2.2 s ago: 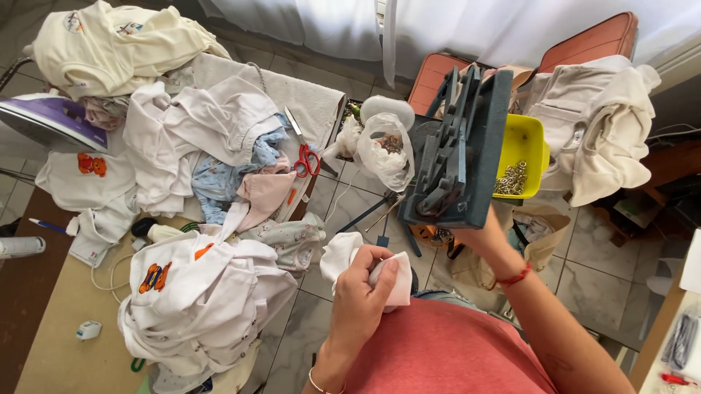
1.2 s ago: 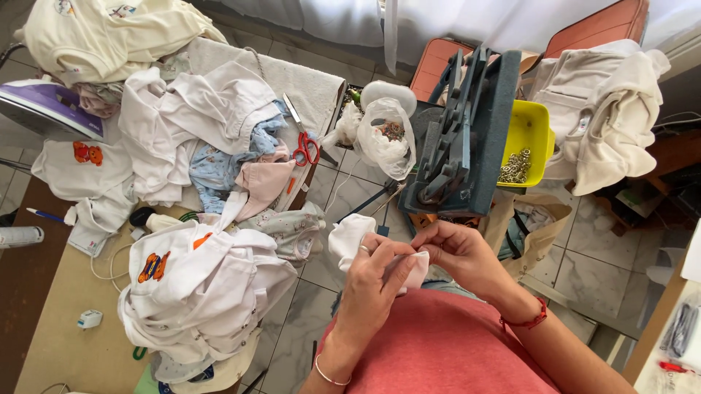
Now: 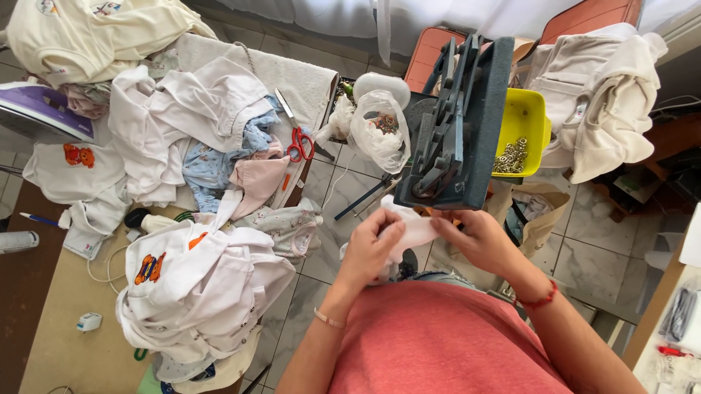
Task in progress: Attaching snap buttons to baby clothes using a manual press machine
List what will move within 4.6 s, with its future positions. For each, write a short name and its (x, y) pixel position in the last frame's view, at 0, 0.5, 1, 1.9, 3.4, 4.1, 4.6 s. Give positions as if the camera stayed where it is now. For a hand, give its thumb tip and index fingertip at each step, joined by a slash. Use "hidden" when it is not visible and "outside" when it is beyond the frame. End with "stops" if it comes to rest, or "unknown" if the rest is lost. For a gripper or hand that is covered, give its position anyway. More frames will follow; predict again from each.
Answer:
white baby garment with orange print: (403, 232) (376, 199) (380, 203) (375, 208) (385, 244) (390, 252) (387, 239)
left hand: (408, 227)/(408, 229) (395, 191)/(396, 195) (394, 189)/(392, 190) (392, 199)/(392, 201) (414, 258)/(413, 263) (414, 256)/(413, 263) (419, 253)/(418, 254)
right hand: (437, 225)/(437, 228) (442, 196)/(436, 192) (438, 210)/(432, 206) (416, 202)/(420, 210) (480, 110)/(490, 122) (480, 116)/(489, 124) (422, 199)/(419, 188)

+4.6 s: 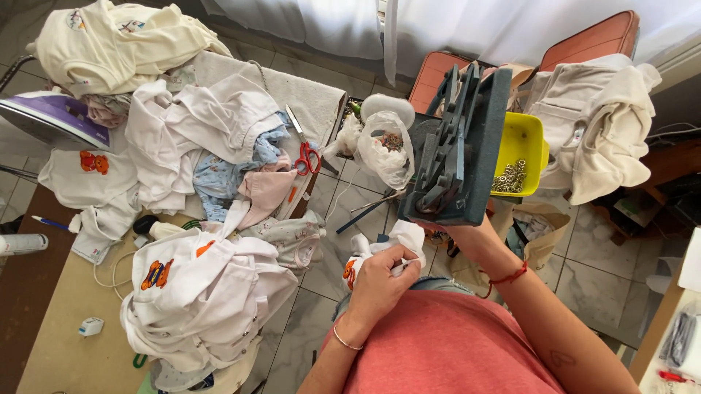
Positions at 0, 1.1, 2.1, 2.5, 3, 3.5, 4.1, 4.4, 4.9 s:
white baby garment with orange print: (389, 250) (401, 250) (397, 249) (391, 245) (386, 247) (388, 245) (403, 224) (400, 221) (368, 207)
left hand: (420, 264)/(419, 265) (421, 265)/(420, 271) (423, 263)/(421, 264) (422, 257)/(421, 258) (416, 256)/(416, 256) (416, 253)/(417, 252) (402, 210)/(405, 212) (400, 208)/(401, 210) (397, 205)/(397, 207)
right hand: (423, 212)/(421, 202) (492, 182)/(486, 181) (498, 174)/(495, 167) (445, 199)/(444, 200) (426, 209)/(428, 222) (423, 216)/(428, 242) (438, 213)/(426, 208) (443, 210)/(429, 201) (436, 215)/(428, 204)

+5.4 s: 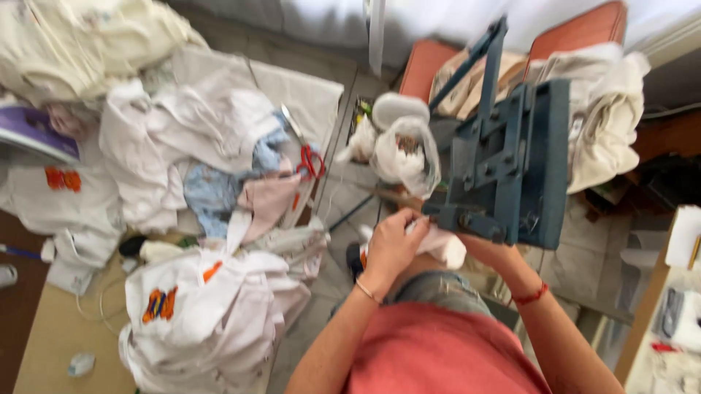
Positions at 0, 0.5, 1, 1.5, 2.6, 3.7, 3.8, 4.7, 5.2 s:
white baby garment with orange print: (427, 241) (409, 228) (472, 277) (487, 264) (423, 288) (420, 277) stops
left hand: (428, 217)/(426, 219) (405, 248)/(405, 238) (378, 259)/(389, 252) (423, 306)/(413, 299) (427, 287)/(413, 270) (434, 281)/(418, 262) (433, 280)/(417, 261) (429, 272)/(414, 255) (431, 270)/(414, 255)
right hand: (446, 221)/(442, 210) (449, 260)/(448, 254) (566, 250)/(565, 253) (563, 216)/(563, 215) (477, 199)/(477, 192) (515, 173)/(515, 167) (532, 158)/(538, 156) (445, 217)/(452, 213) (456, 229)/(454, 227)

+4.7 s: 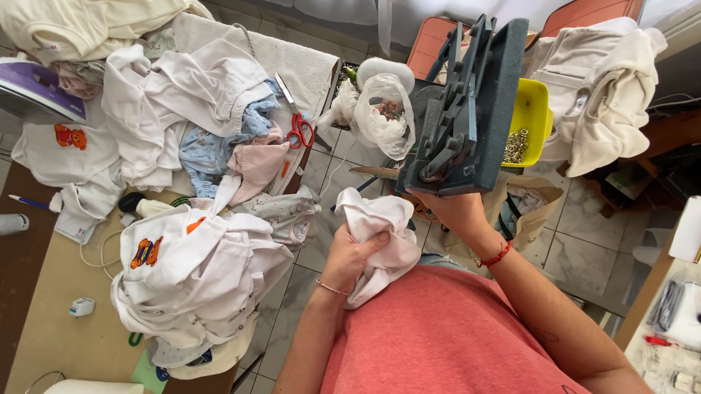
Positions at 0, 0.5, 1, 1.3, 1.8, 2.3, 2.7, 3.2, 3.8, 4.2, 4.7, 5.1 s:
white baby garment with orange print: (381, 239) (383, 241) (375, 235) (389, 230) (406, 224) (403, 220) (398, 217) (372, 188) (380, 209) (363, 215) (332, 253) (394, 265)
left hand: (395, 234)/(384, 219) (397, 233)/(384, 220) (387, 236)/(367, 223) (396, 223)/(395, 197) (409, 191)/(409, 189) (403, 183)/(404, 183) (401, 181)/(402, 181) (400, 180)/(400, 182) (395, 183)/(398, 186) (363, 205)/(371, 202) (258, 227)/(272, 240) (368, 277)/(366, 231)
right hand: (409, 177)/(417, 173) (424, 192)/(423, 191) (401, 228)/(403, 223) (402, 222)/(402, 220) (430, 189)/(421, 184) (438, 179)/(429, 176) (449, 168)/(442, 165) (444, 156)/(435, 154) (451, 182)/(440, 179) (417, 239)/(413, 213) (387, 234)/(376, 234) (381, 234)/(398, 247)

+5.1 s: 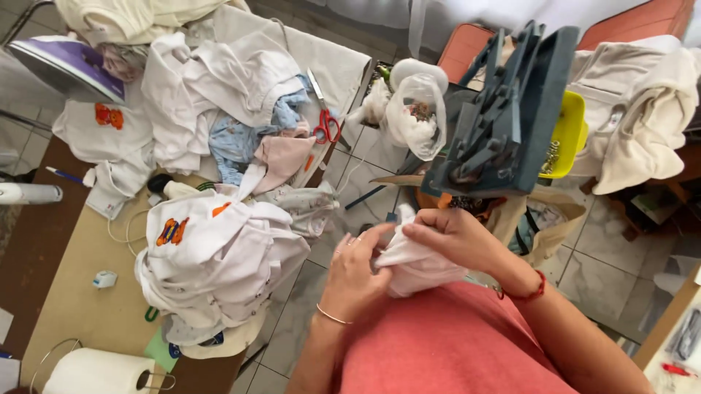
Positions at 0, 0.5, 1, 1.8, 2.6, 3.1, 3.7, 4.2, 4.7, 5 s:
white baby garment with orange print: (416, 260) (424, 257) (417, 251) (414, 247) (413, 247) (414, 245) (415, 242) (413, 242) (413, 239) (410, 237)
left hand: (389, 271)/(391, 225) (399, 262)/(403, 257) (397, 255)/(398, 250) (397, 250)/(397, 247) (397, 253)/(397, 247) (399, 249)/(400, 243) (393, 240)/(400, 236) (393, 241)/(398, 234) (401, 242)/(404, 237) (392, 230)/(401, 221)
right hand: (406, 229)/(422, 244) (475, 219)/(473, 214) (509, 143)/(518, 136) (489, 158)/(492, 181) (537, 155)/(537, 149) (532, 154)/(534, 152) (484, 184)/(481, 180) (459, 177)/(455, 178) (458, 181)/(456, 186) (436, 233)/(437, 217)

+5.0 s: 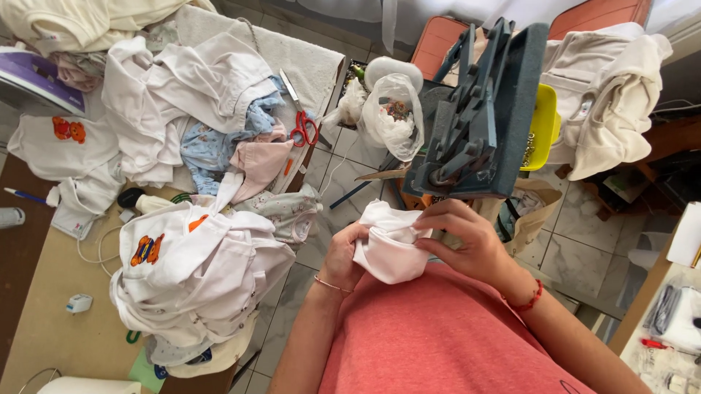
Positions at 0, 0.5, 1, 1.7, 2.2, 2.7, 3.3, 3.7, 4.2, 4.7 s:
white baby garment with orange print: (392, 242) (408, 248) (409, 230) (407, 224) (395, 216) (387, 205) (384, 218) (379, 216) (390, 240) (381, 246)
left hand: (374, 235)/(383, 225) (413, 232)/(415, 227) (418, 200)/(417, 196) (412, 189)/(413, 188) (410, 188)/(409, 186) (411, 187)/(411, 187) (408, 193)/(409, 194) (397, 208)/(397, 201) (396, 230)/(397, 228) (384, 224)/(384, 222)
right hand: (417, 239)/(417, 222) (424, 221)/(419, 221) (432, 187)/(435, 189) (428, 172)/(435, 175) (429, 163)/(433, 164) (435, 165)/(440, 164) (468, 203)/(473, 201) (495, 186)/(497, 183) (507, 103)/(512, 109) (487, 127)/(491, 125)

